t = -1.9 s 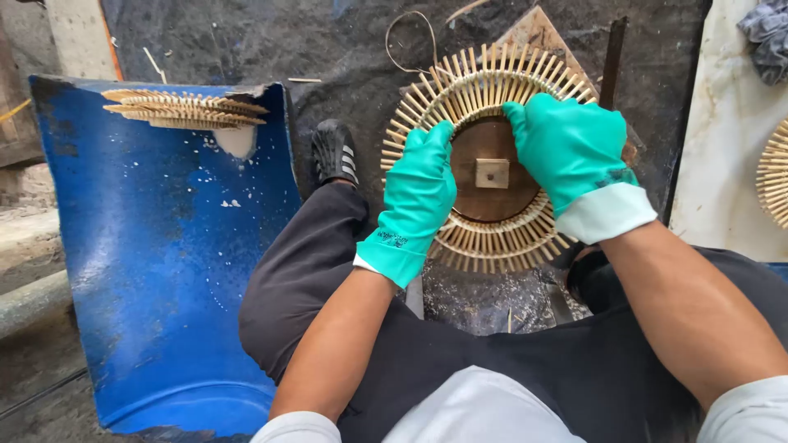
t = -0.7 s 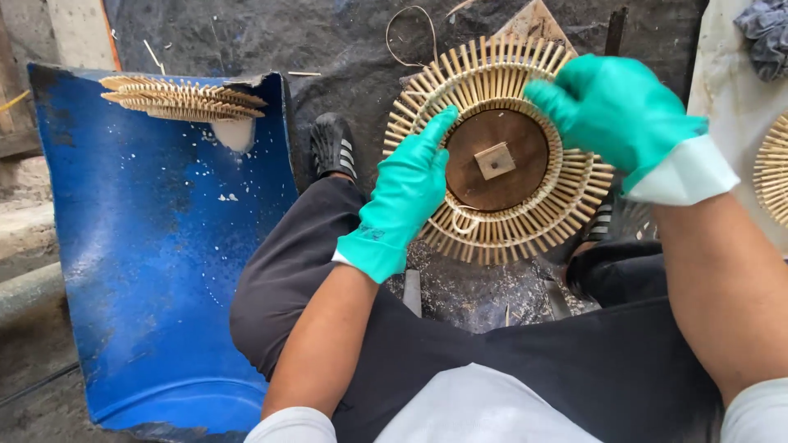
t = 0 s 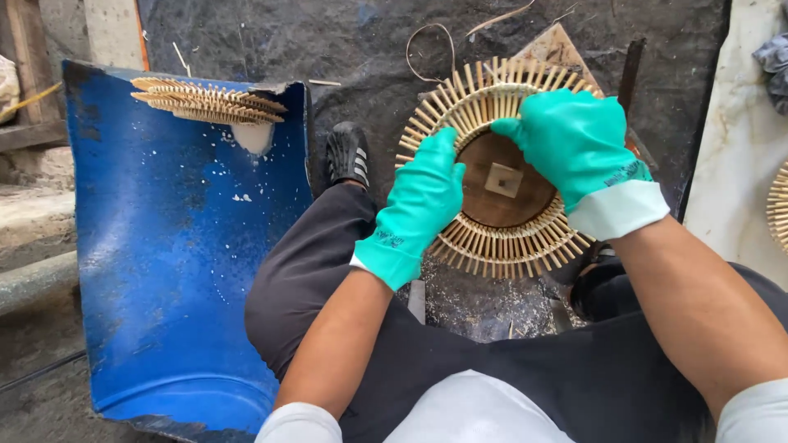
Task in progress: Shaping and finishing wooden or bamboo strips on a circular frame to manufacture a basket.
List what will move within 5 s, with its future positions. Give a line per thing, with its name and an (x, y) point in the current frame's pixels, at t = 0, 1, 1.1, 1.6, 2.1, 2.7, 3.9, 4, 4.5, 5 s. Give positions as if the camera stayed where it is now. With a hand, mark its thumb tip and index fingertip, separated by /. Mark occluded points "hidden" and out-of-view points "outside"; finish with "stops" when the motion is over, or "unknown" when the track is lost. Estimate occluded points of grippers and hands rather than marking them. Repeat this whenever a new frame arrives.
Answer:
round bamboo spoke frame: (502, 170) (507, 153) (508, 152) (528, 155) (528, 165) (526, 167) (529, 154) (526, 149) (509, 152) (508, 158)
brown wooden disc: (502, 178) (505, 163) (507, 162) (517, 163) (516, 171) (513, 172) (516, 162) (513, 157) (505, 159) (502, 167)
left hand: (460, 165)/(446, 129) (455, 167)/(467, 112) (459, 166)/(469, 111) (447, 151)/(455, 116) (490, 132)/(496, 100) (465, 140)/(486, 111) (470, 124)/(480, 96) (468, 124)/(477, 90) (469, 112)/(487, 86) (452, 152)/(442, 98)
right hand: (496, 133)/(541, 132) (536, 121)/(564, 138) (541, 110)/(569, 128) (658, 70)/(658, 92) (631, 139)/(638, 169) (580, 147)/(600, 159) (649, 61)/(665, 97) (635, 76)/(655, 106) (551, 136)/(576, 150) (533, 108)/(574, 118)

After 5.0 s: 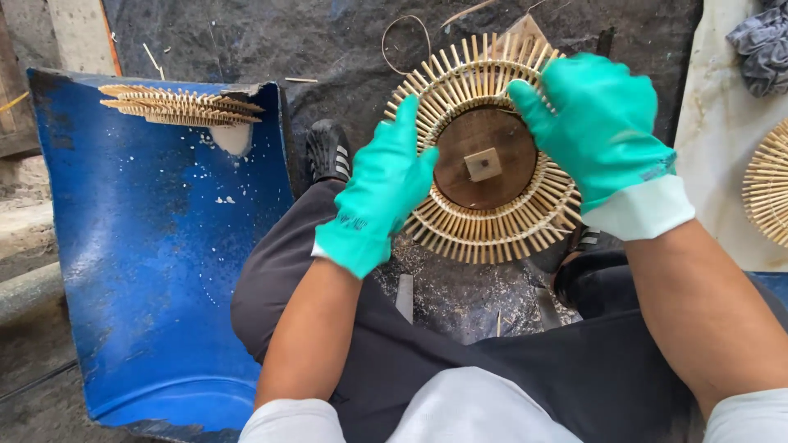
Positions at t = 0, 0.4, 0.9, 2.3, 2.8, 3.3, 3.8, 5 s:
round bamboo spoke frame: (488, 150) (509, 146) (498, 140) (413, 167) (484, 136) (479, 138) (483, 138) (490, 149)
brown wooden disc: (484, 160) (502, 158) (490, 149) (484, 149) (484, 149) (484, 149) (484, 149) (485, 159)
left hand: (433, 146)/(420, 93) (463, 173)/(428, 104) (416, 161)/(418, 123) (344, 228)/(329, 204) (392, 162)/(388, 143) (481, 180)/(473, 96) (481, 202)/(510, 106) (362, 149)/(389, 150)
right hand: (509, 100)/(551, 108) (471, 104)/(506, 93) (612, 17)/(600, 9) (668, 97)/(638, 78) (561, 129)/(563, 124) (553, 126)/(564, 122) (564, 128)/(575, 128) (591, 106)/(574, 114)

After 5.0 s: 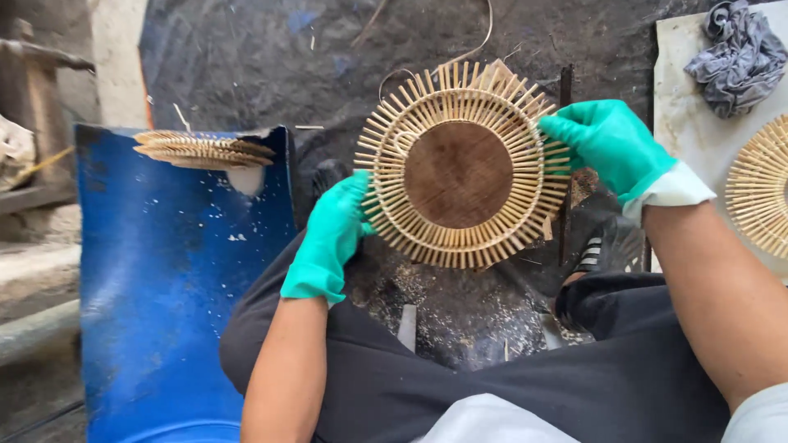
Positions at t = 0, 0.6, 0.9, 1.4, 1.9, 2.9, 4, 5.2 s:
round bamboo spoke frame: (462, 166) (454, 185) (463, 193) (469, 198) (471, 191) (478, 190) (476, 191) (481, 180)
brown wooden disc: (458, 175) (448, 191) (457, 196) (462, 204) (469, 198) (472, 196) (472, 197) (474, 186)
left hand: (350, 170)/(376, 172) (372, 195)/(362, 196) (439, 124)/(437, 120) (446, 119)/(436, 107) (470, 165)/(448, 107) (461, 132)/(452, 114) (417, 141)/(415, 125) (431, 163)/(411, 120)
right hand: (543, 124)/(533, 134) (552, 83)/(559, 80) (462, 123)/(492, 121) (485, 100)/(510, 102) (483, 125)/(521, 132) (499, 117)/(532, 129) (530, 148)/(559, 168) (543, 96)/(570, 116)

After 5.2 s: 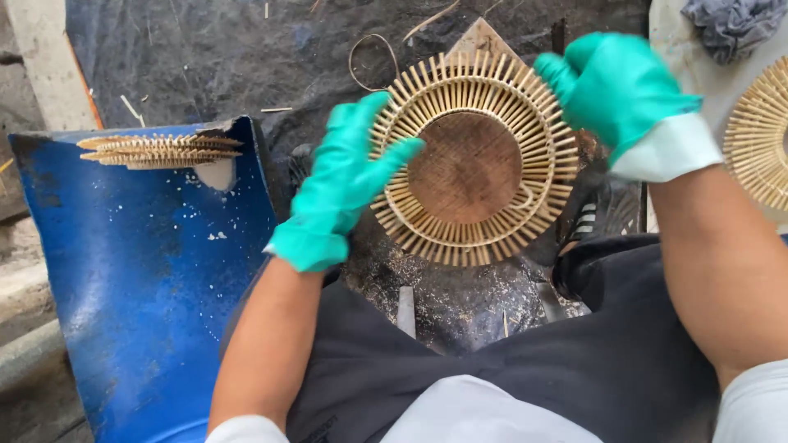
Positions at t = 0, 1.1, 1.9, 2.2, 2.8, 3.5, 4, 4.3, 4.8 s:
round bamboo spoke frame: (470, 160) (465, 152) (455, 154) (451, 155) (454, 153) (459, 170) (464, 159) (466, 164) (462, 159)
brown wooden disc: (464, 167) (459, 158) (451, 164) (445, 164) (452, 163) (456, 178) (460, 167) stops
left hand: (415, 151)/(387, 101) (382, 117)/(365, 90) (355, 127)/(336, 101) (359, 141)/(346, 122) (436, 176)/(382, 89) (402, 108)/(387, 100) (442, 157)/(414, 78) (427, 153)/(398, 86) (435, 166)/(407, 82)
right hand: (537, 60)/(567, 80) (599, 28)/(615, 48) (615, 3)/(616, 42) (613, 8)/(612, 36) (496, 91)/(528, 99) (483, 94)/(519, 99) (485, 71)/(516, 74) (523, 36)/(546, 53) (469, 75)/(508, 75)

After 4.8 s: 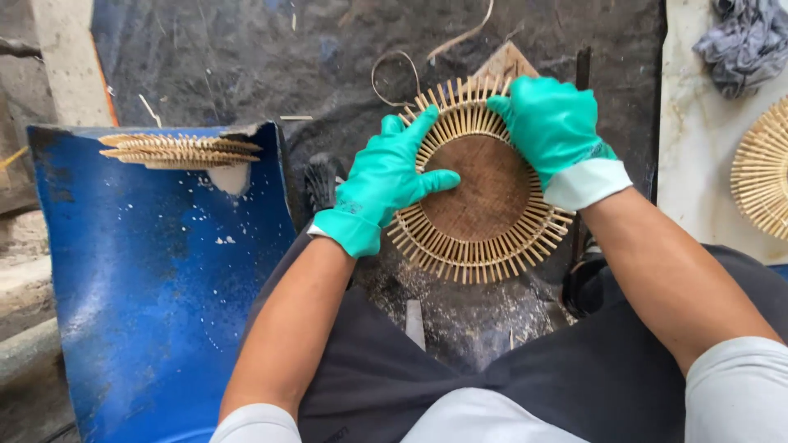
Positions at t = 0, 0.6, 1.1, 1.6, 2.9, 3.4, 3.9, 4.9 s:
round bamboo spoke frame: (478, 182) (480, 196) (458, 218) (460, 189) (464, 194) (470, 199) (461, 194) (461, 194)
brown wooden disc: (475, 188) (476, 201) (453, 223) (455, 190) (462, 193) stops
long dark metal blade: (582, 74) (582, 74) (582, 74) (582, 74) (590, 218) (582, 227) (592, 225) (645, 215)
flat pale wooden stick: hidden hidden hidden (539, 218) (539, 218) hidden hidden (508, 154)
left hand: (453, 187)/(430, 107) (446, 196)/(419, 116) (430, 224)/(393, 153) (453, 214)/(438, 134) (464, 219)/(436, 143) (471, 205)/(444, 139) (514, 155)/(474, 90) (482, 161)/(492, 141)
right hand: (489, 104)/(525, 106) (507, 131)/(522, 130) (510, 133)/(534, 136) (552, 160)/(597, 147) (552, 220)/(550, 222) (554, 230)/(555, 226) (649, 189)/(646, 172) (577, 198)/(571, 159)

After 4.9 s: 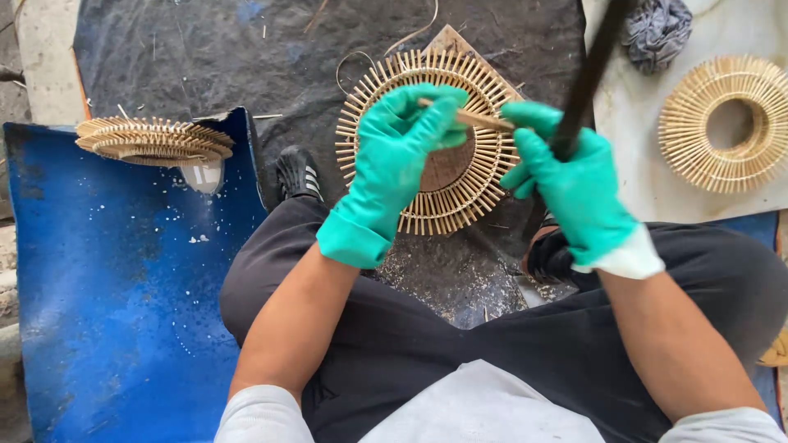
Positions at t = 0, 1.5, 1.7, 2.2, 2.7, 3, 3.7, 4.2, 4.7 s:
round bamboo spoke frame: (428, 141) (417, 154) (412, 163) (418, 161) (416, 144) (421, 140) stops
brown wooden disc: (433, 154) (420, 152) (421, 156) (431, 152) (418, 140) (419, 145) (420, 136) stops
long dark metal blade: (573, 117) (579, 140) (579, 150) (580, 171) (582, 201) (610, 205) (619, 125) (576, 134) (604, 184)
flat pale wooden stick: (468, 117) (512, 152) (512, 163) (511, 188) (511, 219) (536, 221) (540, 139) (511, 148) (546, 203)
left hand: (444, 105)/(451, 90) (432, 190)/(422, 110) (433, 175)/(408, 112) (444, 168)/(417, 130) (436, 183)/(431, 106) (429, 190)/(438, 116) (443, 179)/(420, 108) (436, 189)/(439, 110) (439, 188)/(438, 114)
right hand: (526, 135)/(518, 107) (547, 146)/(554, 145) (598, 148)/(601, 145) unknown

